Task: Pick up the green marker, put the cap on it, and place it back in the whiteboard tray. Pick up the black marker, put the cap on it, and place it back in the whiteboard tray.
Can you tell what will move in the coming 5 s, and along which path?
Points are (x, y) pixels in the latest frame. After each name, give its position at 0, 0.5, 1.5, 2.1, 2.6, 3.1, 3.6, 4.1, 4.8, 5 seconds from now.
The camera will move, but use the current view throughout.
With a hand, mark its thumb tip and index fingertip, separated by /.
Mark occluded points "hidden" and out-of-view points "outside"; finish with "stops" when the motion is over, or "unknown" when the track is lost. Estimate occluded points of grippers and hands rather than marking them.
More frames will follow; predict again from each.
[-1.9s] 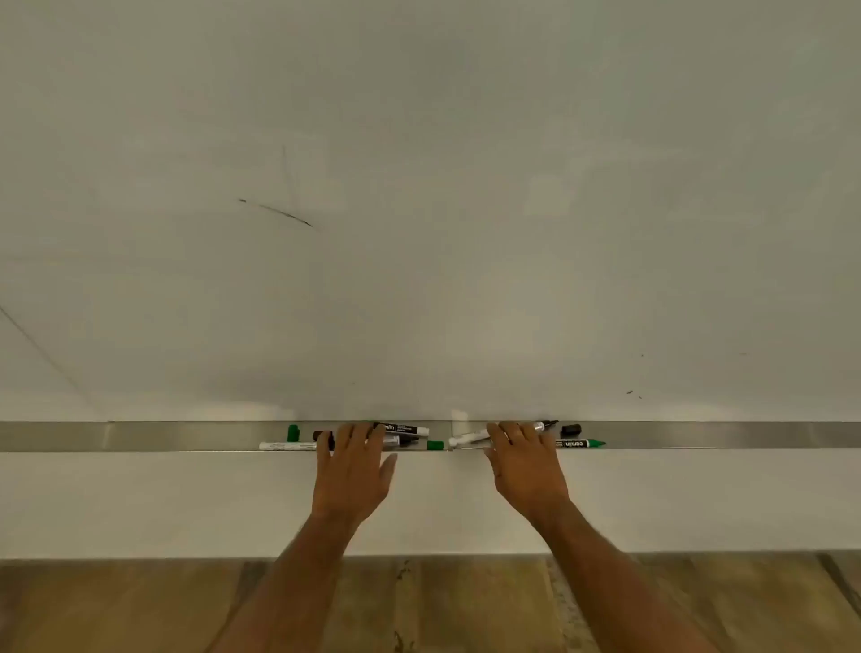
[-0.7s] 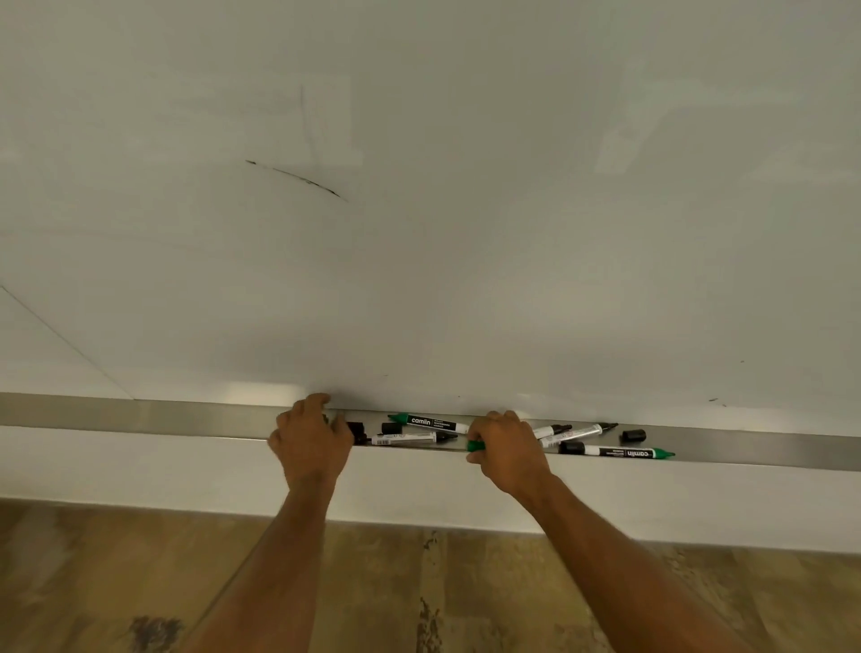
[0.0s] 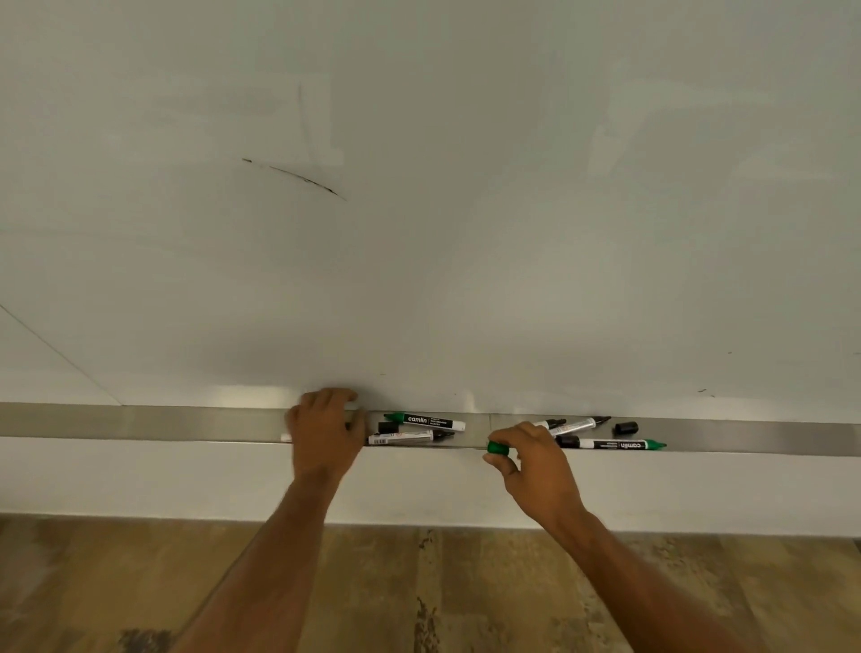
green whiteboard marker: (425, 421) (441, 424) (426, 443) (438, 468) (452, 469) (455, 458) (443, 422) (458, 431) stops
green marker cap: (498, 448) (530, 456) (527, 474) (510, 482) (508, 470) (506, 457) (475, 420) (485, 431) stops
black whiteboard marker: (537, 427) (537, 427) (537, 427) (537, 427) (537, 427) (537, 427) (511, 436) (498, 438) (534, 430) (527, 448)
black marker cap: (387, 427) (387, 427) (387, 427) (387, 427) (387, 427) (387, 427) (390, 423) (393, 420) (405, 413) (428, 426)
left hand: (359, 414)/(355, 403) (424, 423)/(436, 415) (405, 434)/(381, 407) (415, 453)/(388, 434) (408, 441)/(404, 446) (409, 439)/(404, 434) (424, 418)/(408, 421) (403, 426)/(401, 422) (402, 417)/(411, 404) (425, 426)/(419, 415)
right hand: (489, 452)/(489, 439) (520, 458)/(520, 439) (509, 483)/(513, 455) (494, 489)/(493, 455) (496, 473)/(492, 450) (492, 457)/(482, 448) (539, 436)/(520, 428) (517, 434)/(509, 418) (530, 440)/(539, 414) (520, 459)/(528, 439)

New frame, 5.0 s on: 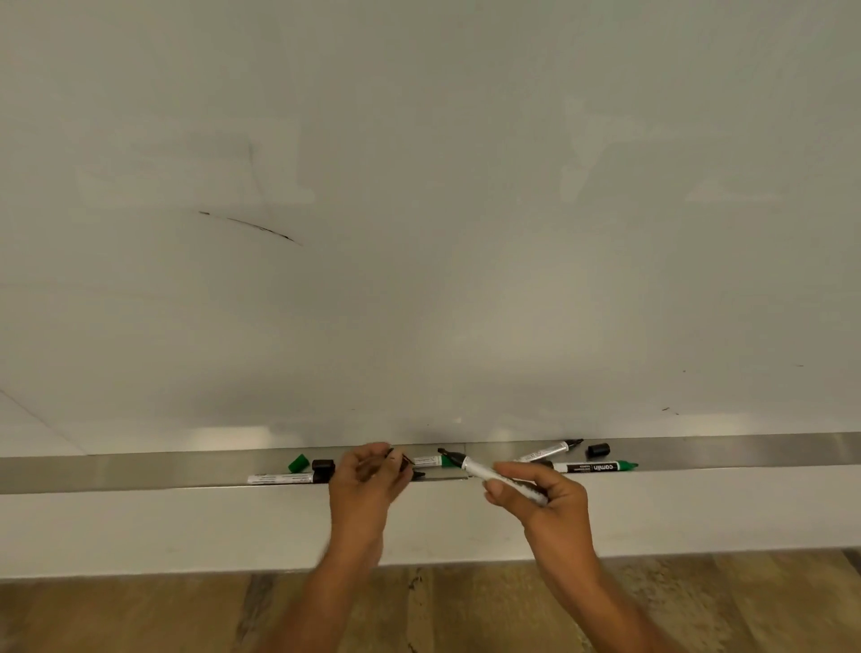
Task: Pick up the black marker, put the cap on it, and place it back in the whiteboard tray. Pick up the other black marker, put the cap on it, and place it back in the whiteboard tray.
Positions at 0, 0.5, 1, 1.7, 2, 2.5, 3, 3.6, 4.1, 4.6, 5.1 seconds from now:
black whiteboard marker: (494, 477) (484, 496) (477, 499) (492, 464) (468, 453) stops
black marker cap: (398, 459) (422, 471) (434, 467) (518, 441) (508, 447) (495, 447) stops
black whiteboard marker: (289, 478) (289, 478) (289, 478) (289, 478) (298, 480) (303, 479) (311, 468) (424, 457) (440, 459) (449, 477) (446, 477)
black marker cap: (597, 451) (597, 451) (597, 451) (597, 451) (597, 451) (597, 451) (599, 449) (548, 427) (503, 443) (479, 468) (476, 468)
left hand: (396, 459)/(390, 449) (412, 468)/(411, 463) (437, 470)/(434, 457) (357, 457)/(350, 439) (310, 489)/(307, 467) (306, 491)/(306, 477) (317, 488)/(316, 472) (427, 463)/(432, 448) (442, 460)/(448, 441) (450, 467)/(460, 468) (443, 457)/(457, 493)
right hand: (488, 488)/(495, 467) (476, 506)/(481, 486) (468, 504)/(460, 483) (475, 471)/(477, 463) (461, 450)/(459, 451) (496, 451)/(495, 450) (594, 453)/(605, 453) (535, 438)/(548, 421) (505, 447)/(510, 434) (487, 468)/(491, 457) (477, 468)/(481, 460)

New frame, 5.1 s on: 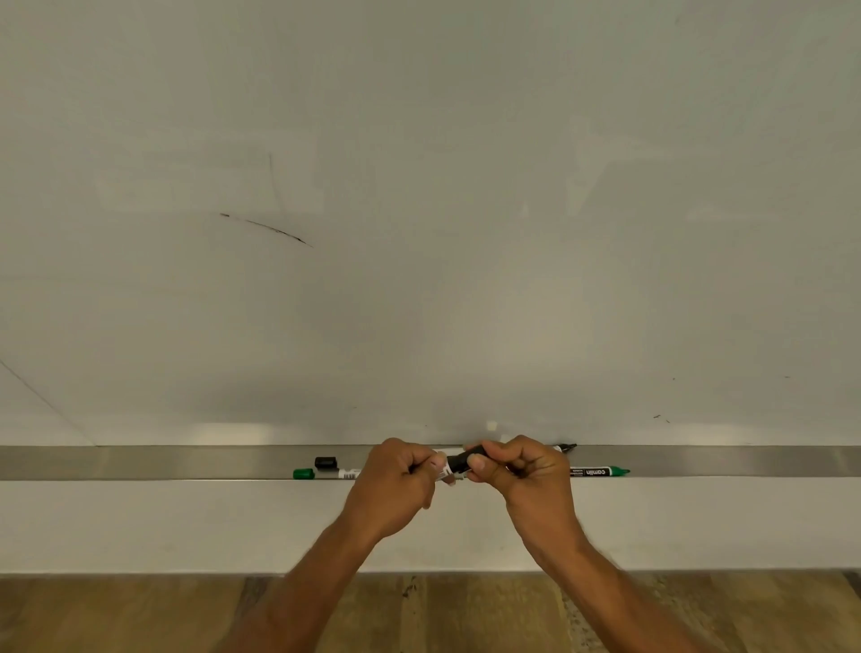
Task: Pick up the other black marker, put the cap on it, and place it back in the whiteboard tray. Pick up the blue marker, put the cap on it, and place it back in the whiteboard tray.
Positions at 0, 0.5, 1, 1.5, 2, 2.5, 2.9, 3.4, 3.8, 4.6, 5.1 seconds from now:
dark-tipped marker with blue label: (561, 448) (561, 448) (520, 455) (510, 452) (512, 433) (515, 449) (516, 468) (487, 523) (482, 541) (519, 475) (525, 451)
black marker cap: (326, 463) (326, 463) (326, 463) (326, 463) (338, 456) (380, 443) (430, 477) (429, 494) (455, 499) (542, 435) (559, 440)
black whiteboard marker: (350, 473) (350, 473) (350, 473) (350, 473) (350, 473) (350, 473) (350, 473) (350, 473) (350, 473) (350, 473) (381, 473)
left hand: (440, 453)/(452, 487) (443, 452)/(453, 442) (427, 474)/(454, 459) (376, 464)/(388, 441) (326, 460)/(338, 459) (376, 453)/(387, 433) (437, 486)/(446, 459) (432, 505)/(437, 472) (465, 511)/(465, 481) (393, 475)/(384, 450) (366, 479)/(373, 462)
right hand: (471, 463)/(475, 454) (517, 446)/(510, 428) (545, 460)/(531, 453) (534, 455)/(525, 443) (541, 461)/(525, 439) (515, 463)/(523, 451) (511, 472)/(520, 458) (478, 532)/(483, 517) (474, 493)/(448, 555) (520, 451)/(505, 454) (526, 441)/(525, 456)

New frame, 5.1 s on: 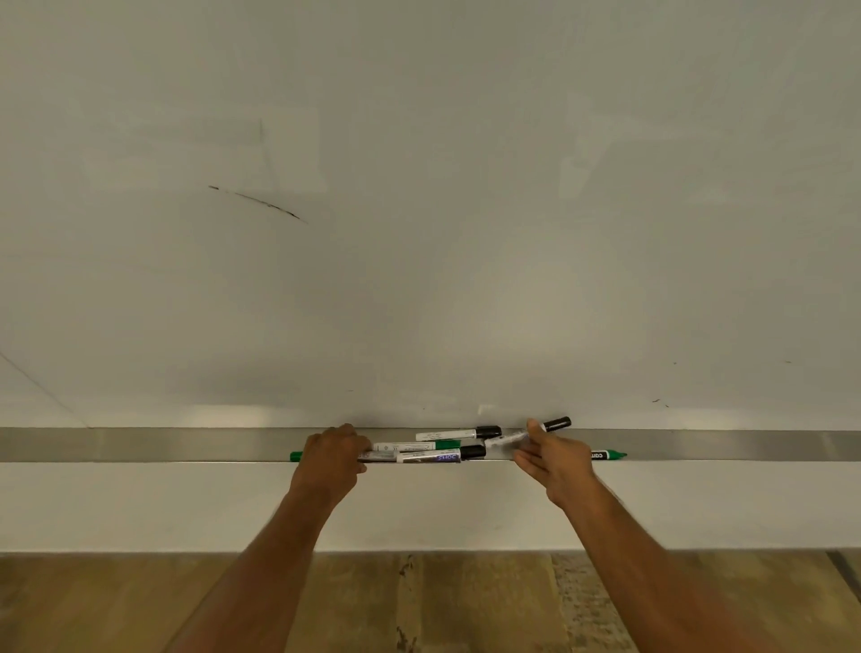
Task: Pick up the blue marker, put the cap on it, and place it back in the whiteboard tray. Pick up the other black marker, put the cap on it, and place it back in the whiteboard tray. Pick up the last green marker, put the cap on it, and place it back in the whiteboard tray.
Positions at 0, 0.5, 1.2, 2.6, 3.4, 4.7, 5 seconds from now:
black marker cap: (557, 424) hidden hidden (563, 444) stops
black whiteboard marker: (378, 456) (372, 454) (407, 452) (441, 438) (422, 446) (432, 446) (432, 446)
black marker cap: hidden (535, 450) (512, 438) (477, 437) (455, 444) stops
green whiteboard marker: (599, 455) (599, 455) (599, 455) (599, 455) (599, 455) (588, 437) (552, 464)
green marker cap: (296, 456) (296, 456) (296, 456) (296, 456) (310, 455) (415, 454) (436, 453)
left hand: (363, 462)/(370, 445) (353, 459)/(358, 448) (395, 463)/(400, 449) (405, 434)/(405, 416) (307, 464)/(316, 455) (419, 460)/(425, 444) (437, 461)/(444, 443)
right hand: (524, 424)/(523, 439) (512, 447)/(534, 464) (500, 446)/(517, 435) (484, 438)/(491, 436) (464, 443)/(465, 444) (555, 437)/(569, 432) (525, 449)/(543, 433)

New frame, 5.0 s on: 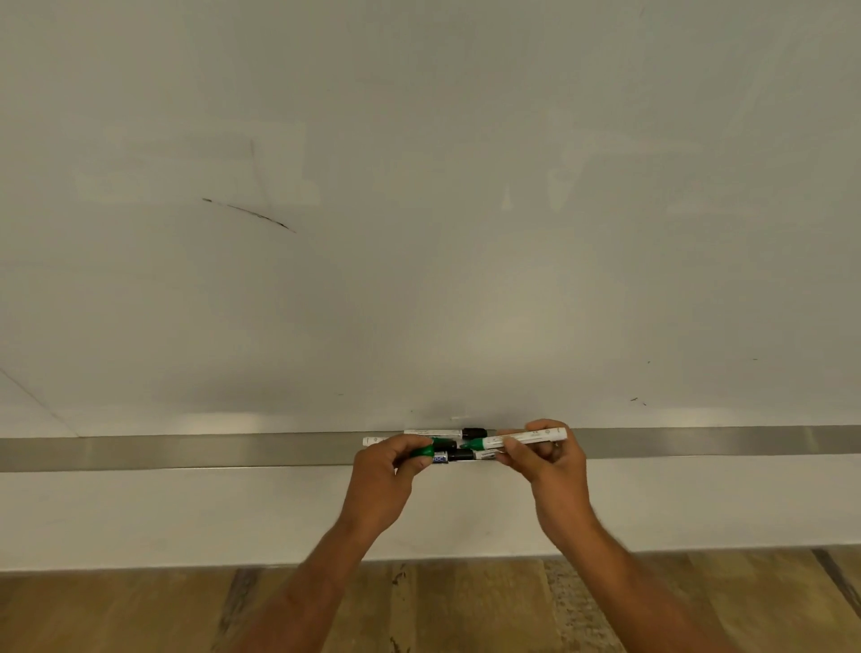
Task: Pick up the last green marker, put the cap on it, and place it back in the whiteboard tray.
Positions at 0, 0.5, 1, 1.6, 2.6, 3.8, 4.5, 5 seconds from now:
green marker cap: (445, 443) (445, 443) (445, 443) (445, 443) (445, 443) (405, 439) stops
black whiteboard marker: (443, 434) (443, 434) (443, 434) (443, 434) (443, 434) (441, 432) (471, 433) (452, 436)
black marker cap: (475, 434) (475, 434) (475, 434) (475, 434) (475, 434) (475, 432) (505, 433) (484, 435)
black whiteboard marker: (437, 458) (437, 458) (437, 458) (437, 458) (437, 458) (378, 457) stops
black marker cap: (461, 455) (461, 455) (461, 455) (461, 455) (461, 455) (405, 455) stops
dark-tipped marker with blue label: (515, 447) (515, 447) (515, 447) (515, 447) (515, 447) (451, 455) stops
black marker cap: (544, 440) (544, 440) (544, 440) (544, 440) hidden hidden (488, 453) (487, 454)
black whiteboard marker: (419, 446) (419, 446) (419, 446) (419, 446) (419, 446) (359, 448) (376, 448) (374, 448)
black marker cap: (447, 446) (447, 446) (447, 446) (447, 446) (447, 446) (387, 446) (408, 446) (404, 448)
green whiteboard marker: (514, 439) (493, 447) (468, 461) (475, 461) (523, 439) (450, 445) (463, 443) (454, 446)
green marker cap: (422, 451) (431, 455) (429, 441) (468, 435) (558, 437) (482, 445) stops
left hand: (424, 461)/(431, 442) (434, 461)/(444, 443) (427, 442)/(434, 425) (444, 435)/(439, 412) (407, 482)/(408, 453) (381, 485)/(364, 439) (405, 496)/(393, 439) (405, 508)/(383, 445)
right hand: (508, 446)/(524, 430) (484, 454)/(498, 437) (467, 469)/(455, 455) (465, 475)/(470, 467) (533, 433)/(553, 440) (448, 472)/(464, 431) (464, 468)/(496, 428) (445, 484)/(475, 433)

